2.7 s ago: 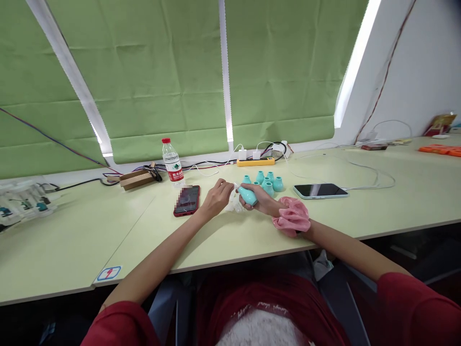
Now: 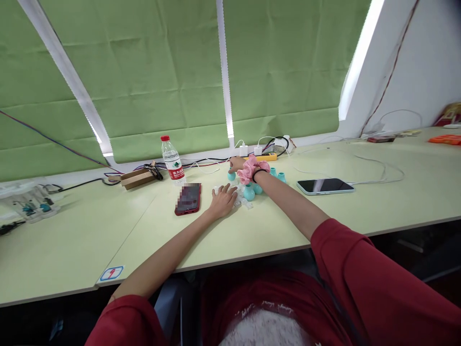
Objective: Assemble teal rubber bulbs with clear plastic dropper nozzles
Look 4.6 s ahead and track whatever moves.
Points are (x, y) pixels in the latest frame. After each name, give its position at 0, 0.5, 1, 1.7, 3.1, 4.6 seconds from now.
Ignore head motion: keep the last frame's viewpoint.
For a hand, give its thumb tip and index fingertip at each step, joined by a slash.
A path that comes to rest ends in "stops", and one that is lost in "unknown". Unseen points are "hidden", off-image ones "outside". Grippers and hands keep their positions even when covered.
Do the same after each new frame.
teal rubber bulb: (249, 193) (249, 193) (249, 193) (253, 189) (266, 192) hidden
left hand: (237, 193)/(238, 188) (231, 193)/(234, 187) (218, 188)/(226, 183) unknown

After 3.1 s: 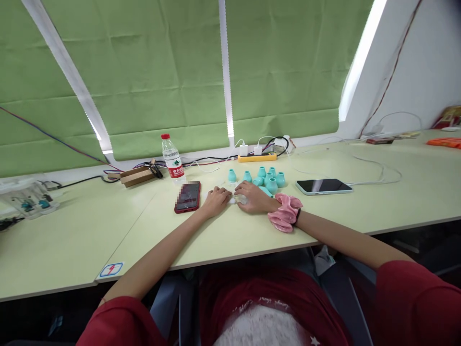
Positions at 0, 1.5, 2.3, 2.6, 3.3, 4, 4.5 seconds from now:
left hand: (228, 196)/(232, 194) (232, 196)/(234, 197) (234, 199)/(235, 196) stops
right hand: (238, 202)/(234, 197) (244, 203)/(244, 199) (242, 203)/(239, 199) stops

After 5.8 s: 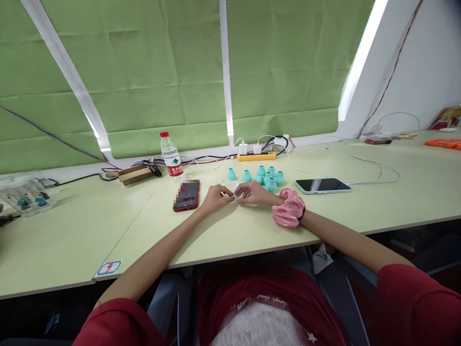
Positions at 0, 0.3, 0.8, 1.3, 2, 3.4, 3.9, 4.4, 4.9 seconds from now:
right hand: (240, 202)/(235, 197) (240, 202)/(236, 198) (238, 202)/(235, 194) (238, 201)/(236, 195) (238, 198)/(236, 195) (238, 197)/(234, 192) (238, 198)/(234, 192) (258, 173)/(268, 175) (268, 186)/(273, 179)

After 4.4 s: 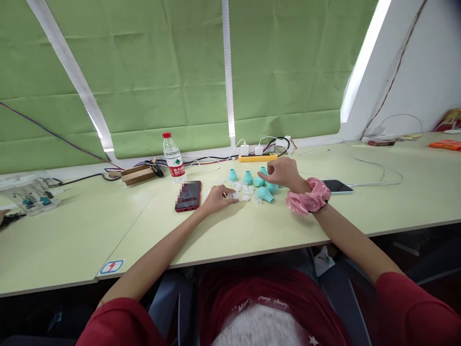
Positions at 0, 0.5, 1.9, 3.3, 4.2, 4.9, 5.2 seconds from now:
teal rubber bulb: (270, 178) (270, 179) (248, 191) (252, 182) (251, 188) stops
clear plastic dropper nozzle: (233, 196) (232, 192) (234, 189) (239, 184) (236, 185) stops
left hand: (238, 200)/(237, 192) (238, 197)/(237, 190) (235, 191)/(236, 190) (238, 193)/(237, 178) (231, 184)/(231, 181) stops
right hand: (260, 174)/(270, 176) (270, 187)/(275, 181) (246, 195)/(241, 188) (245, 188)/(245, 185) (243, 192)/(243, 190) (241, 193)/(243, 191) (239, 191)/(241, 193)

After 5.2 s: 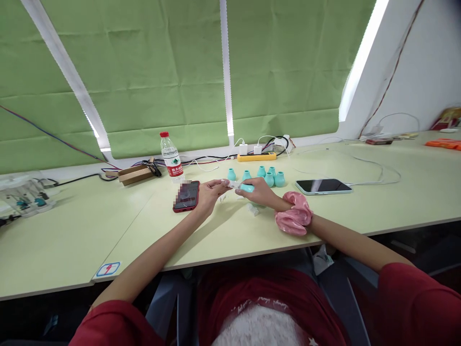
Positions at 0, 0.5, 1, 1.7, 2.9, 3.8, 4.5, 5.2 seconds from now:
teal rubber bulb: (246, 188) (251, 194) (260, 173) (285, 172) stops
teal rubber bulb: (258, 201) (258, 201) (258, 201) (258, 201) (242, 192) hidden hidden (255, 190)
clear plastic dropper nozzle: (233, 185) (235, 186) (248, 161) (287, 157) stops
left hand: (228, 183)/(227, 183) (228, 182)/(228, 183) (247, 196)/(245, 180) (237, 204)/(244, 199) (228, 194)/(228, 189) (224, 195)/(225, 194) stops
right hand: (237, 191)/(240, 193) (236, 189)/(244, 196) (255, 156)/(250, 161) (282, 165)/(290, 161) (238, 194)/(232, 191) (242, 193)/(241, 190) (237, 196)/(233, 193) (248, 183)/(251, 181)

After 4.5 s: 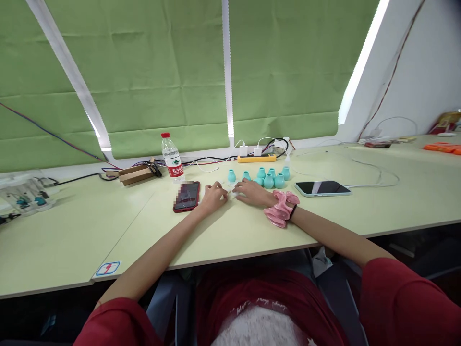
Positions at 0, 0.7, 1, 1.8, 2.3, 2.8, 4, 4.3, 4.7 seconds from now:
clear plastic dropper nozzle: hidden hidden hidden (223, 192) (227, 191) (229, 191) (235, 198) stops
left hand: (226, 198)/(228, 199) (225, 199)/(225, 197) (223, 198)/(225, 200) (218, 193)/(224, 192) (220, 191)/(224, 188) (225, 189)/(223, 186) (232, 197)/(232, 191) stops
right hand: (237, 197)/(233, 193) (249, 184)/(251, 183) (242, 189)/(241, 183) (226, 189)/(228, 188) (228, 197)/(223, 188) (228, 194)/(226, 190) (233, 202)/(236, 204) stops

